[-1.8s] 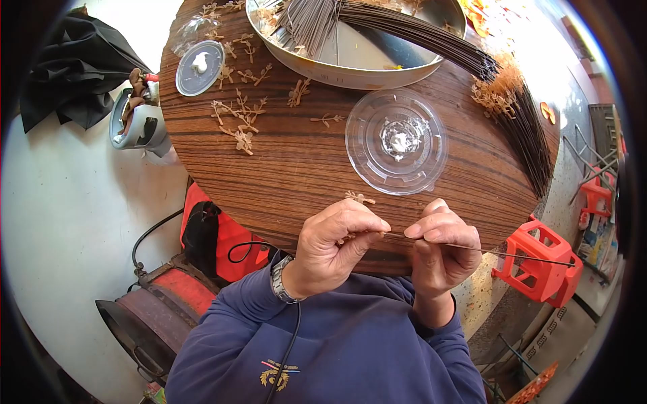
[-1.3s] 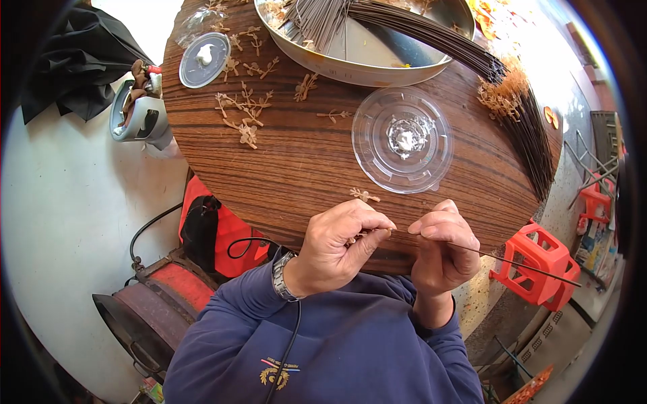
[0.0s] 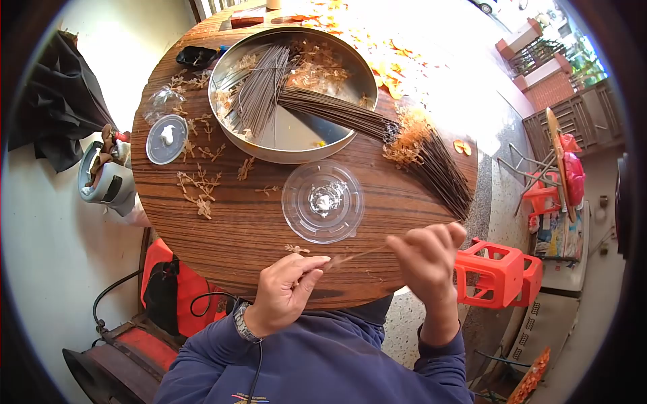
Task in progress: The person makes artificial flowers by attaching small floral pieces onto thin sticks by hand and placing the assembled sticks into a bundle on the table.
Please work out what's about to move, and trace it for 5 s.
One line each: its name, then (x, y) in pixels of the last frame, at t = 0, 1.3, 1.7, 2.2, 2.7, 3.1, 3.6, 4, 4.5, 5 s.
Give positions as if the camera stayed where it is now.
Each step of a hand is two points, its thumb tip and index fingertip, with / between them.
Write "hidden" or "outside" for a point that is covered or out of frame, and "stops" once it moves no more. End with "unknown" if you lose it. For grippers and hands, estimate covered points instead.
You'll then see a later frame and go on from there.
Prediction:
thin brown stick: hidden hidden (364, 96) (381, 91) (437, 201) (391, 250) (394, 256) (395, 260) (397, 260) (396, 267)
bunch of small tan floral pieces: (301, 278) (296, 254) (301, 253) (285, 256) (283, 259) (289, 266) stops
left hand: (323, 273)/(326, 264) (296, 253)/(294, 243) (300, 254)/(293, 254) (297, 254)/(289, 249) (302, 256)/(310, 249) (307, 262)/(313, 256) (309, 264)/(315, 260) stops
right hand: (405, 247)/(399, 238) (365, 104)/(369, 102) (373, 96)/(375, 96) (383, 92)/(391, 93) (412, 223)/(411, 214) (358, 257)/(359, 251) (349, 259)/(353, 252) (343, 257)/(349, 255) (355, 255)/(363, 253) (344, 262)/(351, 259)

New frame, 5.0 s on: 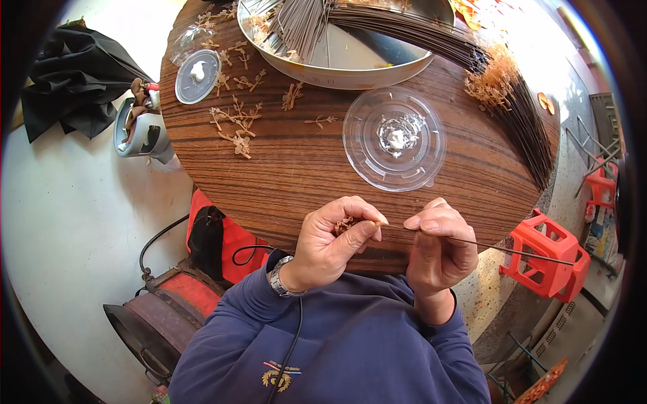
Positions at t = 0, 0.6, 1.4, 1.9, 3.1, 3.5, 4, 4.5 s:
thin brown stick: (480, 243) (482, 243) (484, 201) (506, 193) hidden hidden hidden hidden
thin brown stick: hidden hidden hidden hidden hidden (426, 25) (454, 13) (576, 166)
left hand: (372, 226)/(378, 219) (376, 225)/(381, 223) (377, 223)/(384, 220) (377, 223)/(388, 210) (376, 228)/(383, 219) (379, 231)/(386, 218) (380, 232)/(385, 213) (378, 225)/(386, 203)
right hand: (416, 226)/(427, 225) (404, 221)/(414, 221) (452, 232)/(471, 230) (516, 198)/(516, 192) (441, 22)/(440, 20) (437, 22)/(437, 20) (460, 11)/(465, 14) (537, 193)/(536, 183)

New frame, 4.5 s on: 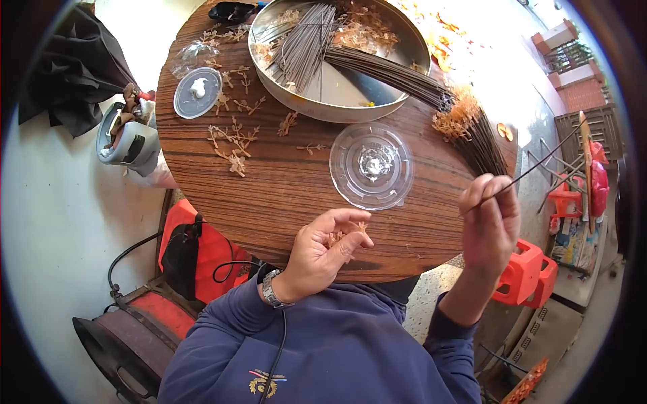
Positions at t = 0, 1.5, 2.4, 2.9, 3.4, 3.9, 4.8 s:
thin brown stick: (521, 177) (453, 230) (456, 233) (455, 241) (452, 243) (458, 250) (449, 216)
bunch of small tan floral pieces: (340, 236) (343, 249) (342, 249) (342, 251) (342, 253) (350, 255) (355, 253)
left hand: (362, 235)/(367, 217) (370, 241)/(375, 227) (370, 242)/(378, 225) (371, 242)/(377, 233) (371, 242)/(378, 233) (374, 246)/(378, 239) (376, 245)/(384, 235)
right hand: (489, 200)/(489, 193) (414, 237)/(420, 229) (413, 236)/(422, 232) (403, 240)/(416, 236) (400, 237)/(414, 233) (389, 237)/(398, 236) (424, 248)/(421, 230)

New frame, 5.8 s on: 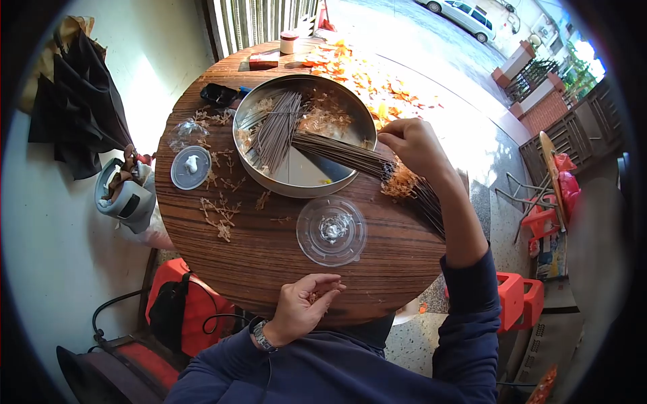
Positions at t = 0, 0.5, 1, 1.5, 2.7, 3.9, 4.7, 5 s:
thin brown stick: hidden (357, 147) (402, 151) (424, 253) (400, 278) (391, 274) (431, 188) hidden
left hand: (336, 291)/(337, 278) (333, 291)/(338, 284) (327, 287)/(330, 280) (332, 289)/(335, 285) (334, 291)/(337, 283) (340, 295)/(342, 291) (330, 286)/(335, 291) (327, 287)/(334, 293)
right hand: (382, 137)/(384, 136) (361, 146)/(364, 144) (405, 151)/(405, 149) (394, 270)/(396, 266) (355, 281)/(363, 279) (377, 287)/(370, 276) (434, 185)/(435, 185) (381, 145)/(383, 142)

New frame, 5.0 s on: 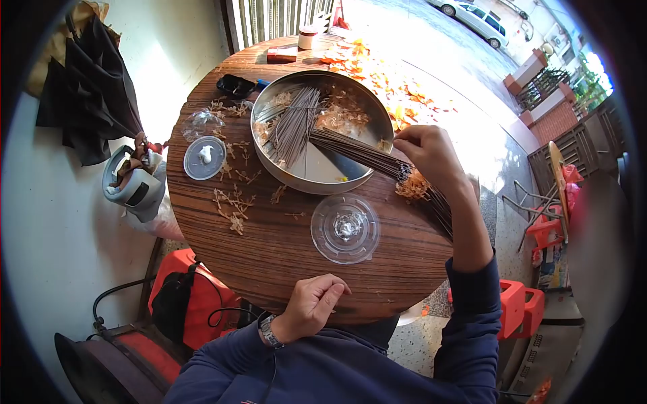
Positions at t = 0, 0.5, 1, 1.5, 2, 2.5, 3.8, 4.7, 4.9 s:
thin brown stick: hidden hidden (380, 156) (430, 150) (419, 241) (413, 267) (413, 273) (407, 274) (400, 281)
bunch of small tan floral pieces: hidden hidden hidden (320, 284) (322, 282) (330, 294) (328, 295) (331, 297) (334, 297)
left hand: (341, 284)/(347, 291) (339, 285)/(345, 290) (340, 285)/(344, 290) (323, 288)/(338, 270) (333, 277)/(338, 260) (344, 288)/(336, 286) (346, 292)/(347, 288) stops
right hand: (401, 146)/(402, 143) (386, 153)/(389, 149) (390, 155)/(392, 151) (425, 157)/(426, 159) (410, 255)/(410, 246) (371, 276)/(379, 272) (353, 283)/(357, 279) (353, 287)/(357, 287) (384, 291)/(392, 284)

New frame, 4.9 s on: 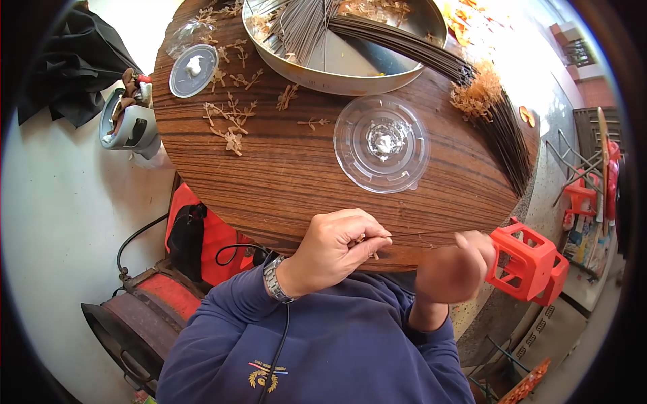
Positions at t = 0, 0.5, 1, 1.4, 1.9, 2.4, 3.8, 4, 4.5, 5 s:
thin brown stick: (453, 231) (469, 215) (512, 132) hidden hidden hidden hidden hidden hidden hidden
thin brown stick: hidden hidden hidden hidden hidden hidden (511, 108) (496, 160) (477, 224) (476, 235)
bunch of small tan floral pieces: (362, 242) (356, 241) (345, 260) (365, 251) hidden hidden (358, 231) (358, 237) (360, 239) (366, 239)
left hand: (383, 240)/(383, 236) (383, 234)/(387, 231) (347, 226)/(346, 251) (367, 224)/(381, 230) (372, 230)/(388, 225) (371, 232)/(388, 227) (372, 225)/(373, 208) (375, 231)/(373, 220) (374, 232)/(374, 225) (374, 236)/(373, 224)
right hand: (432, 245)/(444, 237) (465, 221)/(461, 216) (517, 132)/(519, 131) (458, 33)/(460, 34) (433, 42)/(439, 39) (443, 45)/(442, 44) (515, 105)/(512, 101) (490, 180)/(487, 144) (415, 225)/(430, 221) (400, 228)/(417, 224)

